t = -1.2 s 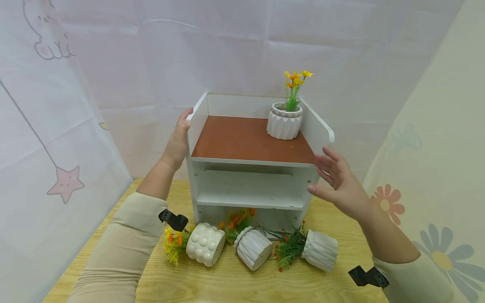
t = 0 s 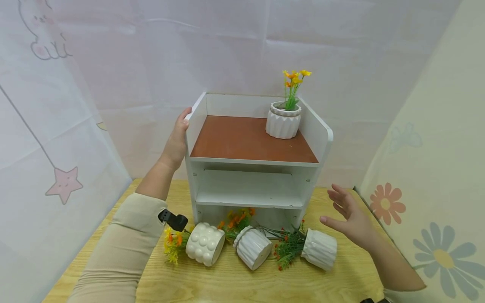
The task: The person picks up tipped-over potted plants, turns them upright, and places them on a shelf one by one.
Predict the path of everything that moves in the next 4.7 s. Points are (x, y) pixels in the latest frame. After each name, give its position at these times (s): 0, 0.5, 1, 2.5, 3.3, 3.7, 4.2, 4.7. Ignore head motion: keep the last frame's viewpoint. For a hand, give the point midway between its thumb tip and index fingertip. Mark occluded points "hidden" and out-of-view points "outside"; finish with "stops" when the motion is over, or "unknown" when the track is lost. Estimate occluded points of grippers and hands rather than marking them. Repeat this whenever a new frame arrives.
white ribbed pot with grass and small red-orange flowers: (311, 247) (311, 247) (311, 247) (310, 247) (314, 243) (318, 240) (324, 236) (329, 235)
right hand: (333, 202) (325, 217) (320, 229) (314, 247) (320, 243) (325, 239) (334, 235) (341, 235)

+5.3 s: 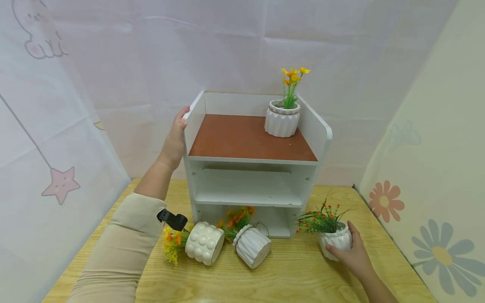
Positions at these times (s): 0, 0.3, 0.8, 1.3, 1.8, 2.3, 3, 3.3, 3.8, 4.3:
white ribbed pot with grass and small red-orange flowers: (332, 235) (334, 237) (338, 241) (340, 242) (340, 245) (339, 246) (340, 243) (345, 238) (353, 218) (366, 190)
right hand: (346, 235) (348, 237) (351, 241) (352, 244) (351, 248) (350, 248) (352, 245) (355, 240) (363, 220) (378, 192)

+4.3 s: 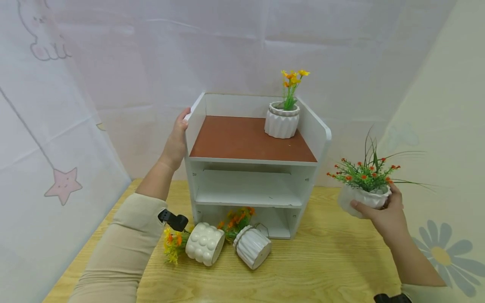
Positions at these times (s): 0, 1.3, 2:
white ribbed pot with grass and small red-orange flowers: (365, 190) (377, 110) (338, 89)
right hand: (377, 192) (387, 111) (349, 86)

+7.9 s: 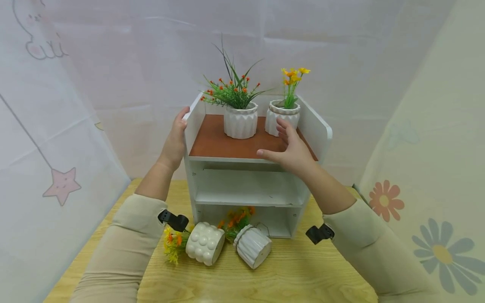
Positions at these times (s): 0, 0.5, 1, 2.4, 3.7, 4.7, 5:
white ribbed pot with a full bunch of yellow and orange daisies: (249, 240) (249, 240) (249, 240) (249, 240) (247, 238) (256, 241) (259, 243)
right hand: (274, 133) (278, 154) (272, 180) (254, 231) (250, 238) (263, 240) (268, 244)

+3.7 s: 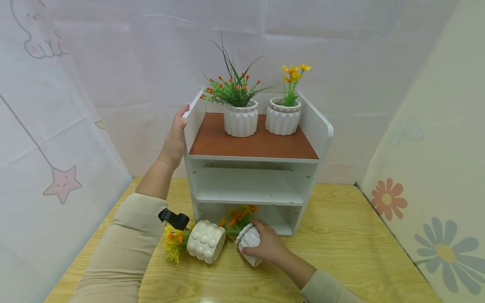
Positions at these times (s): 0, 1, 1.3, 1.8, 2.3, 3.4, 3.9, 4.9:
white ribbed pot with a full bunch of yellow and orange daisies: (247, 237) (256, 240) (259, 241) (263, 243) (268, 246) stops
right hand: (251, 236) (264, 239) (268, 242) (273, 246) (279, 250) (284, 253) (282, 255) (278, 254)

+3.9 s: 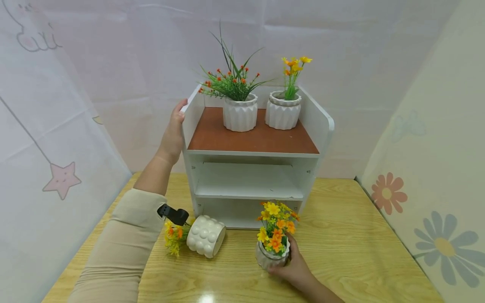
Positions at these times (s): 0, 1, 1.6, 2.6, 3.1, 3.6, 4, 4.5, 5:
white ribbed pot with a full bunch of yellow and orange daisies: (273, 244) (271, 244) (273, 235) (285, 194) (291, 166) (294, 141) (292, 125) (292, 117) (291, 113)
right hand: (282, 250) (278, 249) (279, 240) (294, 200) (301, 176) (303, 149) (298, 134) (303, 121) (299, 116)

